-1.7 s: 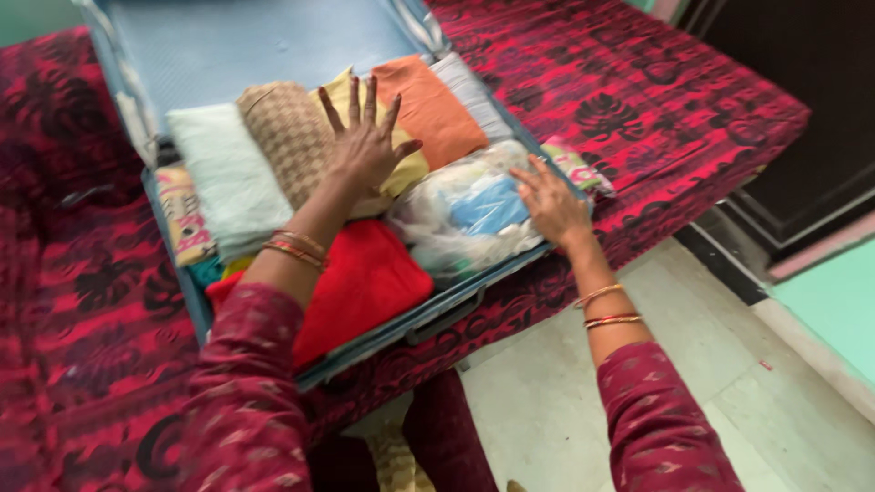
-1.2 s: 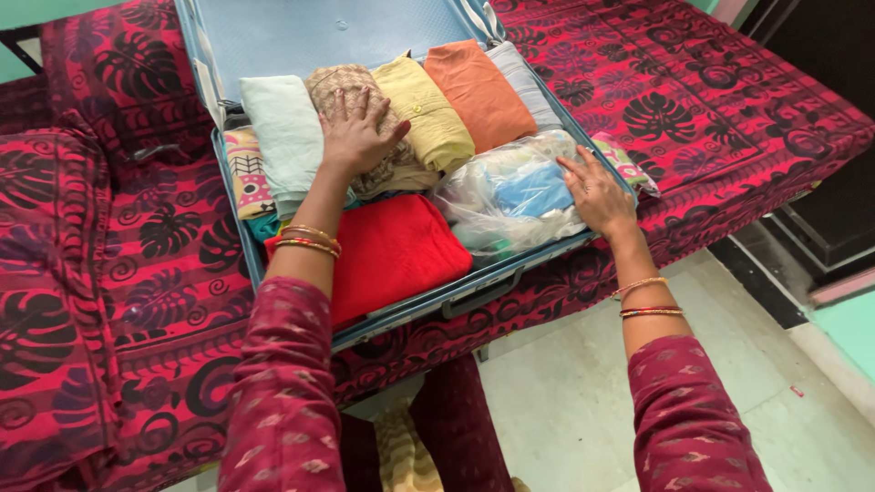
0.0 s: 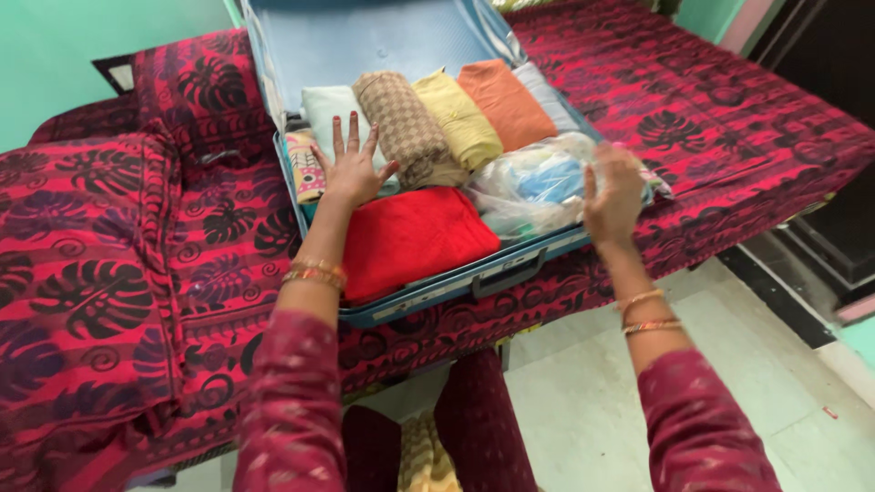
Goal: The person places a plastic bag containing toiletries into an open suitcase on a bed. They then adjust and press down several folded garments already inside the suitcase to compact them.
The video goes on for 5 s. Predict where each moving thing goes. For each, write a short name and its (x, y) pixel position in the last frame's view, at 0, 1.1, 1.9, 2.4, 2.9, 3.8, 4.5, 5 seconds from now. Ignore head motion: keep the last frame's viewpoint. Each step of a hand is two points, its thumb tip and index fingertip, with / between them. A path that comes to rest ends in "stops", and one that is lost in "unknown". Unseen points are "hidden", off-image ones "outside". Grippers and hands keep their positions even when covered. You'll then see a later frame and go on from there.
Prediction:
red folded garment: (407, 238) (407, 238) (407, 238) (407, 238) (407, 238) (407, 238) (424, 227) (414, 228)
left hand: (401, 161)/(377, 121) (406, 245)/(376, 205) (402, 246)/(376, 206) (401, 246)/(357, 203) (402, 246)/(343, 197) (396, 249)/(354, 203) (374, 247)/(312, 203) (340, 244)/(313, 204)
right hand: (588, 166)/(595, 150) (436, 230)/(433, 200) (437, 229)/(437, 200) (439, 228)/(439, 200) (440, 230)/(439, 203) (429, 231)/(430, 199) (364, 236)/(360, 212) (378, 295)/(352, 230)

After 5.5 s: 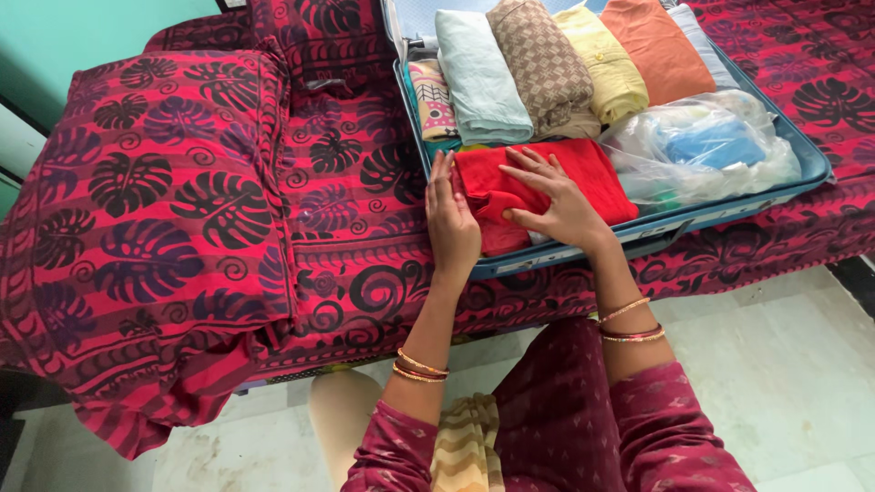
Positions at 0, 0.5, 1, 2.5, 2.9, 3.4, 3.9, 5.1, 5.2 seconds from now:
red folded garment: (541, 189) (552, 183) (557, 174) (537, 189) (536, 190) stops
left hand: (459, 195)/(449, 152) (480, 231)/(452, 189) (505, 216)/(463, 170) (492, 182)/(497, 153) (549, 197)/(516, 151) (552, 240)/(517, 161) stops
right hand: (506, 217)/(499, 166) (521, 196)/(524, 180) (536, 177)/(538, 166) (512, 200)/(517, 151) (517, 200)/(525, 150) (568, 158)/(575, 150) (589, 131)/(602, 141) (568, 140)/(578, 140) (567, 142)/(578, 142)

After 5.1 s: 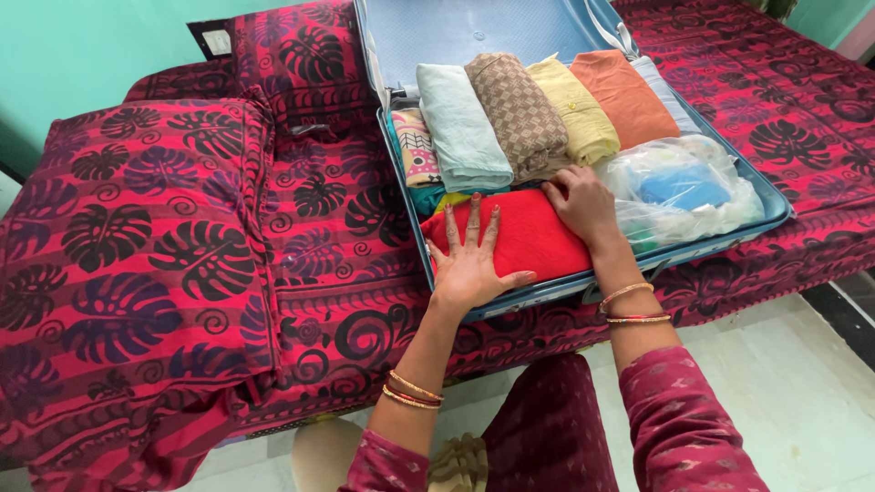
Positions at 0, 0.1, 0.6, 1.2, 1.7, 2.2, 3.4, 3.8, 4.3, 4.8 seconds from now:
pale mint folded garment: (462, 127) (462, 127) (462, 127) (445, 118) (456, 118) (460, 109) (456, 123) (457, 122) (458, 123) (456, 129)
left hand: (536, 281)/(494, 207) (536, 281)/(493, 207) (537, 281)/(495, 207) (533, 277)/(489, 206) (515, 249)/(481, 198) (510, 141)/(487, 103) (481, 91)/(451, 101) (471, 102)/(455, 98) (470, 92)/(449, 87) (471, 95)/(444, 88)
right hand: (544, 185)/(554, 183) (543, 186)/(554, 185) (546, 169)/(551, 163) (430, 151)/(434, 105) (440, 156)/(433, 124) (446, 163)/(445, 117) (448, 164)/(449, 132) (449, 168)/(450, 137) (448, 182)/(446, 151) (482, 127)/(480, 122)

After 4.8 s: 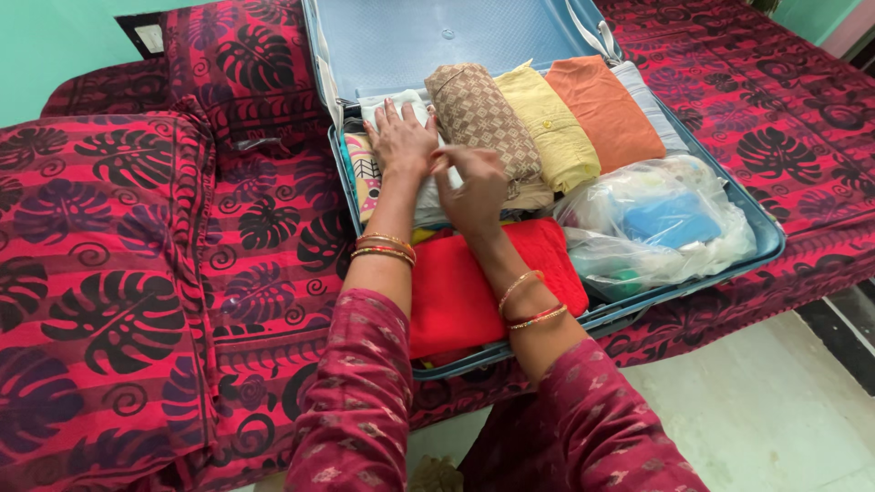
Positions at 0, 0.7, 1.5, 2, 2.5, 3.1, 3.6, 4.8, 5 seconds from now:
pale mint folded garment: (414, 156) (396, 148) stops
brown checkered rolled garment: (487, 133) (479, 133) (481, 135) (480, 133) (481, 139) (477, 137) (467, 137) (479, 135) (477, 133)
left hand: (433, 113)/(404, 103) (429, 129)/(459, 90) (489, 115)/(449, 101) (486, 109)/(457, 81) (481, 116)/(479, 102) (493, 112)/(472, 100) (499, 137)/(527, 99) (487, 113)/(467, 90) (487, 115)/(469, 93)
right hand: (440, 162)/(438, 155) (454, 167)/(492, 120) (459, 182)/(481, 130) (469, 175)/(485, 134) (465, 178)/(484, 134) (483, 149)/(486, 140) (502, 140)/(535, 127) (490, 145)/(494, 117) (475, 151)/(495, 117)

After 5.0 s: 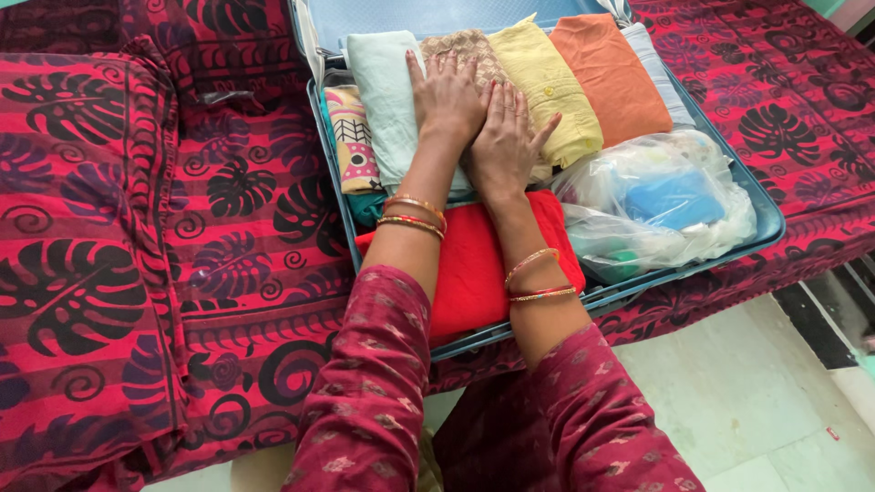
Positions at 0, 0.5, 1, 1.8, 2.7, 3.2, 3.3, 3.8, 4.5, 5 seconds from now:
pale mint folded garment: (391, 109) (398, 121) (396, 118) (392, 122) (402, 129) (409, 124) (406, 126) (405, 128) (401, 123) (396, 127)
left hand: (492, 82)/(472, 55) (463, 85)/(464, 60) (436, 80)/(416, 65) (417, 72)/(403, 56) (420, 80)/(404, 72) (430, 78)/(413, 58) (430, 82)/(411, 62) (432, 89)/(409, 67) (422, 117)/(399, 73) (405, 139)/(380, 91)
right hand: (477, 122)/(501, 85) (466, 122)/(493, 90) (461, 128)/(466, 104) (412, 156)/(424, 141) (418, 151)/(427, 136) (408, 173)/(422, 154) (408, 171)/(422, 155) (401, 184)/(408, 159) (399, 194)/(409, 176) (396, 183)/(405, 175)

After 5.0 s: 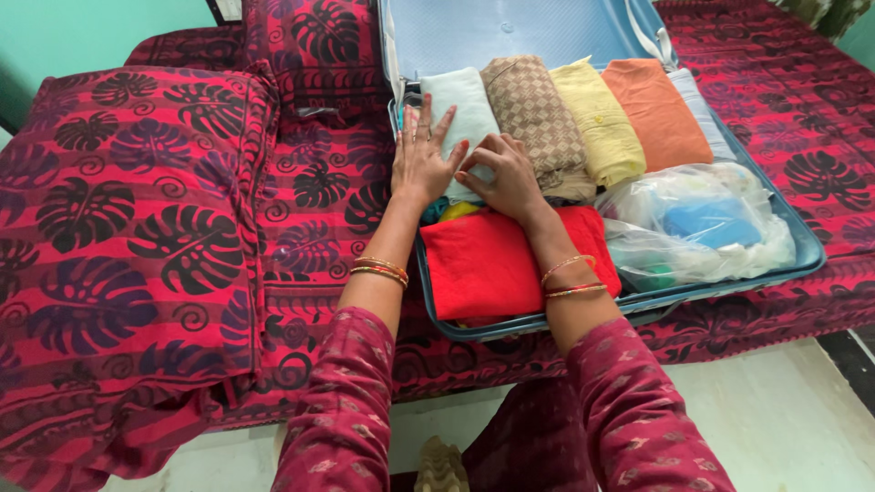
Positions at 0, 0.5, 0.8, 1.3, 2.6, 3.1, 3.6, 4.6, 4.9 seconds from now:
left hand: (468, 144)/(452, 102) (456, 130)/(427, 95) (455, 133)/(434, 102) (460, 135)/(439, 102) (463, 147)/(453, 102) (464, 141)/(451, 100) (463, 150)/(442, 96) (458, 140)/(447, 110) (472, 120)/(444, 119)
right hand: (458, 177)/(467, 171) (466, 165)/(467, 141) (466, 161)/(465, 140) (502, 137)/(509, 124) (482, 148)/(492, 131) (477, 152)/(489, 126) (473, 154)/(486, 126) (479, 153)/(483, 138) (482, 158)/(480, 146)

